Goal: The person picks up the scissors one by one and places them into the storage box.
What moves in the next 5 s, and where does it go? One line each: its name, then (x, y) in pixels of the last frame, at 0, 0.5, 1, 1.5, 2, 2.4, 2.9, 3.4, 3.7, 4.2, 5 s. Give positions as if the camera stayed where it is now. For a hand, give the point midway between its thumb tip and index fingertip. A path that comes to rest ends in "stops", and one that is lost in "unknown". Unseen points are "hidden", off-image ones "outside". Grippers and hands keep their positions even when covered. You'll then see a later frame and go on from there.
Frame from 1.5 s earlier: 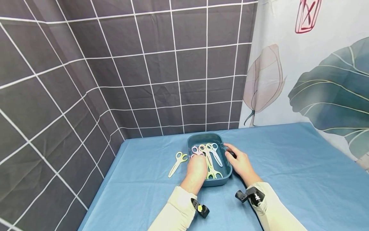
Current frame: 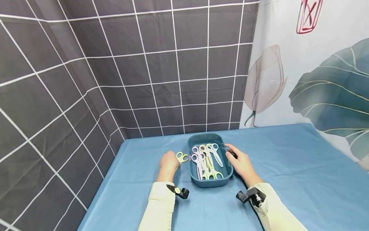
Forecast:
pale yellow-green scissors: (179, 162) (180, 164) (179, 162) (181, 152) (189, 148) (198, 147) (209, 150) (214, 156) (216, 160) (218, 161) (219, 163)
left hand: (178, 162) (181, 166) (181, 164) (183, 155) (192, 150) (201, 149) (212, 154) (218, 158) (218, 161) (220, 163) (219, 166)

